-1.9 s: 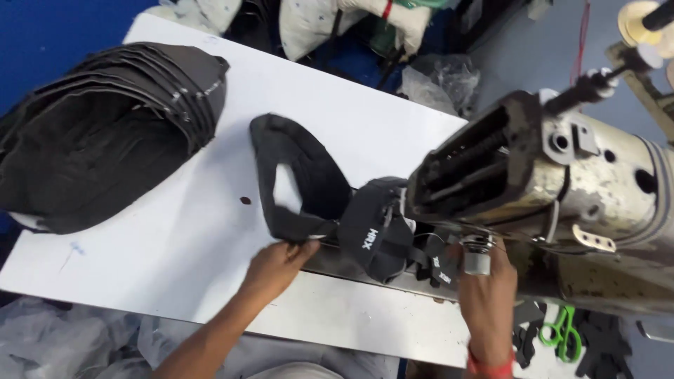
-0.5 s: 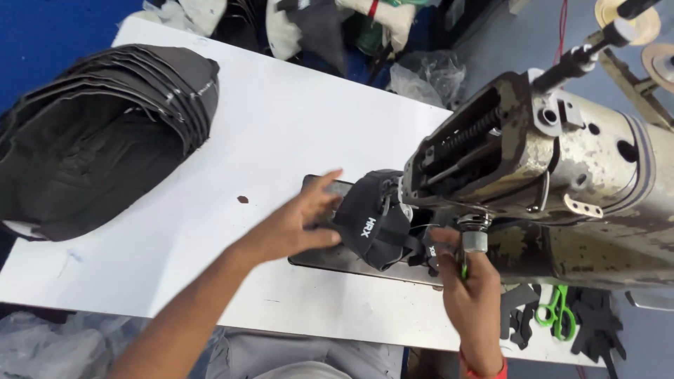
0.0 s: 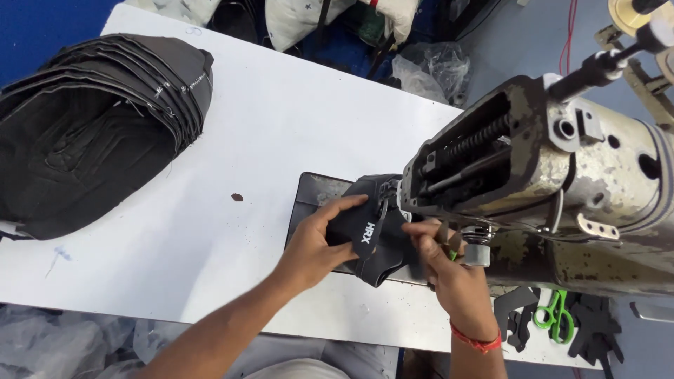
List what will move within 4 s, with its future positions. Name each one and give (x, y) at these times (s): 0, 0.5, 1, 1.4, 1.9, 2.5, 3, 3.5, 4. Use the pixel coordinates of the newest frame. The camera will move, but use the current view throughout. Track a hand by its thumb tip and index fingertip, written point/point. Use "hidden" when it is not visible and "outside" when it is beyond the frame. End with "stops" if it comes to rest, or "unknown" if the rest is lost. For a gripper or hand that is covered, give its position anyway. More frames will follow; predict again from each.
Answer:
green thread snips: (449, 247) (422, 253) (425, 235) (426, 238) (425, 238) (437, 243) (439, 241) (450, 273) (442, 242)
left hand: (368, 248)/(367, 199) (366, 227)/(368, 205) (374, 239)/(368, 205) (370, 235)/(366, 202) stops
right hand: (420, 239)/(406, 230) (377, 260)/(404, 243) (387, 234)/(414, 243) (391, 232)/(403, 232) (391, 230)/(402, 236) (402, 239)/(406, 230) (405, 239)/(404, 233) (443, 227)/(432, 225) (408, 236)/(409, 231)

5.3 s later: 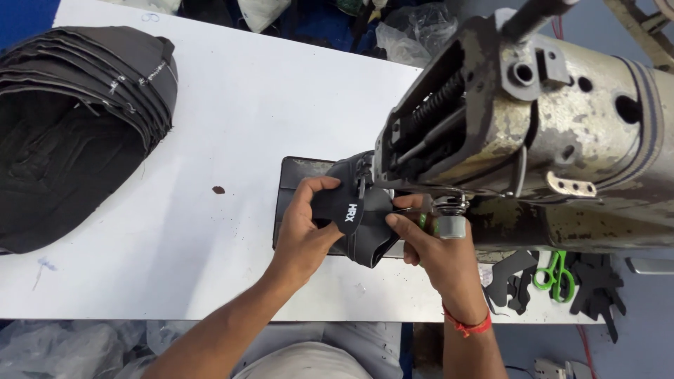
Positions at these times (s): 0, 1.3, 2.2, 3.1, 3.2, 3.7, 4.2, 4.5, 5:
black shoe upper with HRX logo: (356, 212) (345, 200) (347, 191) (344, 185) (345, 185) (346, 184) (344, 182) (342, 182) (347, 173)
green thread snips: (428, 219) (406, 219) (411, 200) (416, 211) (411, 237) (387, 275) (406, 216) (401, 217) (408, 207)
left hand: (353, 216)/(340, 184) (344, 212)/(345, 201) (347, 197)/(347, 184) (346, 203)/(344, 174) (346, 208)/(344, 172) (349, 210)/(332, 155) (348, 205)/(343, 161) (347, 206)/(337, 156) (356, 196)/(320, 141)
right hand: (392, 217)/(396, 205) (367, 214)/(379, 191) (374, 200)/(384, 204) (382, 211)/(394, 198) (377, 224)/(402, 203) (363, 254)/(373, 224) (378, 203)/(378, 184) (375, 205)/(373, 186) (381, 196)/(389, 182)

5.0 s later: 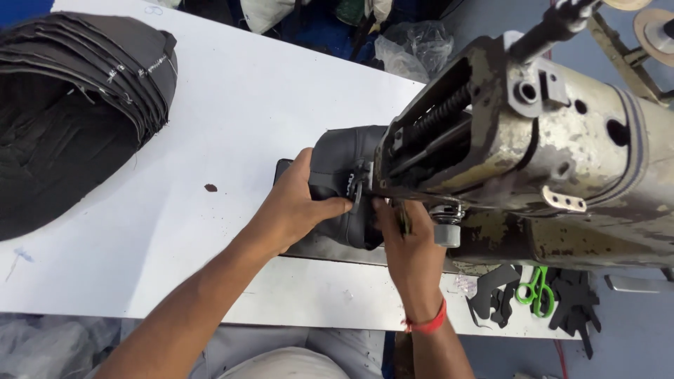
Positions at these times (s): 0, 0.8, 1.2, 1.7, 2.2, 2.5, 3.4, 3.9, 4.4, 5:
black shoe upper with HRX logo: (345, 184) (336, 172) (337, 172) (326, 186) (331, 219) (336, 215) (341, 198) (346, 192) (345, 180) (351, 164)
green thread snips: (403, 221) (383, 251) (382, 255) (393, 256) (372, 272) (376, 267) (388, 237) (383, 238) (383, 240) (369, 305)
left hand: (353, 207)/(319, 150) (345, 195)/(325, 156) (339, 194)/(317, 156) (317, 200)/(304, 232) (340, 194)/(334, 153) (335, 218)/(330, 175) (340, 215)/(332, 177) (349, 190)/(348, 151) (358, 172)/(372, 137) (386, 132)/(375, 126)
right hand: (378, 208)/(386, 195) (365, 238)/(366, 209) (364, 235)/(365, 208) (379, 237)/(384, 211) (363, 246)/(360, 221) (375, 245)/(365, 216) (386, 216)/(375, 197) (392, 215)/(382, 200) (396, 237)/(390, 208) (373, 311)/(366, 285)

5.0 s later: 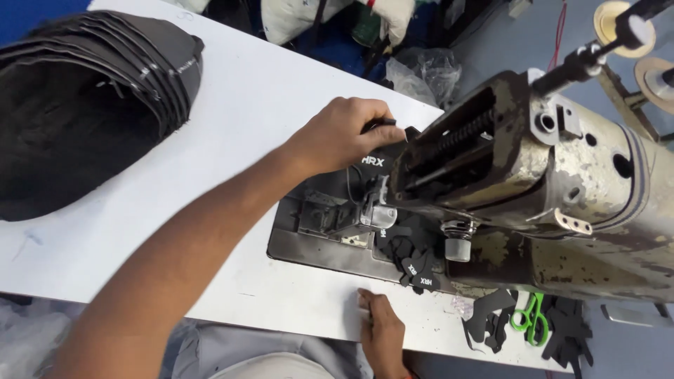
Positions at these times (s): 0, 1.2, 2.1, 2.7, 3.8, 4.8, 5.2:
black shoe upper with HRX logo: (363, 168) (345, 158) stops
black shoe upper: hidden (39, 138) (186, 286) (236, 303) (370, 315) (365, 314) (358, 315)
black HRX logo patch: hidden (423, 270) (459, 295) (414, 313) (389, 351) (364, 322) (359, 316)
green thread snips: (365, 311) hidden (485, 317) (443, 327) (457, 376) (432, 324) (422, 285)
left hand: (397, 142)/(386, 136) outside (195, 283)/(155, 233) (271, 351)/(277, 319) (370, 321)/(362, 270) (370, 302)/(358, 287) (366, 296)/(357, 280)
right hand: (369, 318)/(363, 291) (416, 279)/(434, 276) (462, 306)/(460, 304) (423, 321)/(417, 322) (417, 349)/(424, 330) (399, 318)/(406, 309) (379, 312)/(392, 263)

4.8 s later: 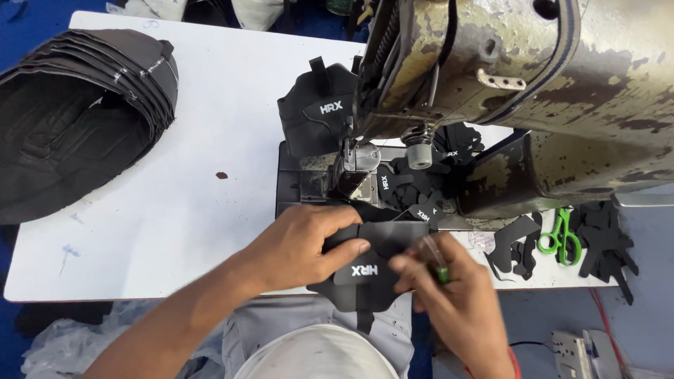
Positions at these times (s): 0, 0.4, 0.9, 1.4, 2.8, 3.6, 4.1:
black shoe upper: (366, 263) (358, 264) (357, 265) (357, 263) (345, 248) (346, 208) (347, 203)
black HRX logo patch: (364, 270) (359, 265) (359, 266) (360, 265) (345, 249) (345, 205) (346, 200)
green thread snips: (437, 263) (418, 225) (415, 224) (417, 223) (398, 212) hidden hidden
left hand: (366, 248)/(354, 238) (361, 243)/(352, 232) (361, 249)/(356, 226) (361, 248)/(354, 227) (340, 224)/(337, 221) (343, 184)/(337, 187) (334, 186)/(339, 175)
right hand: (402, 262)/(410, 254) (377, 258)/(388, 212) (374, 262)/(395, 225) (375, 262)/(392, 222) (366, 245)/(384, 203) (372, 197)/(372, 174) (364, 191)/(373, 178)

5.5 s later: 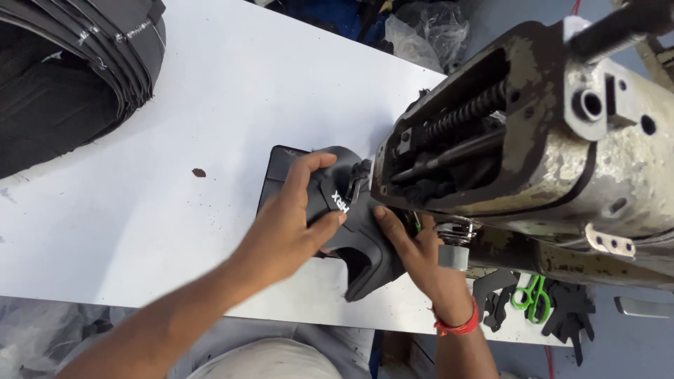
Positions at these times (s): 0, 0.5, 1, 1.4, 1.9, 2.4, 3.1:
black shoe upper with HRX logo: (405, 81) (405, 81) (405, 81) (405, 81) (405, 81) (405, 81) (238, 304)
black shoe upper: (348, 223) (347, 212) (344, 186) (334, 188) (334, 192) (332, 194) (357, 223)
black HRX logo patch: (340, 202) (345, 176) (334, 167) (332, 167) (333, 163) (327, 156) (345, 207)
green thread snips: (415, 221) (405, 223) hidden hidden hidden hidden (501, 272)
left hand: (340, 213)/(328, 158) (342, 193)/(354, 141) (347, 185)/(331, 144) (341, 181)/(318, 147) (316, 129)/(307, 128) (360, 134)/(347, 154) (263, 150)/(237, 135)
right hand: (379, 224)/(387, 204) (378, 209)/(387, 205) (400, 187)/(379, 169) (399, 171)/(384, 156) (409, 171)/(400, 157) (420, 162)/(410, 148) (523, 269)/(484, 254)

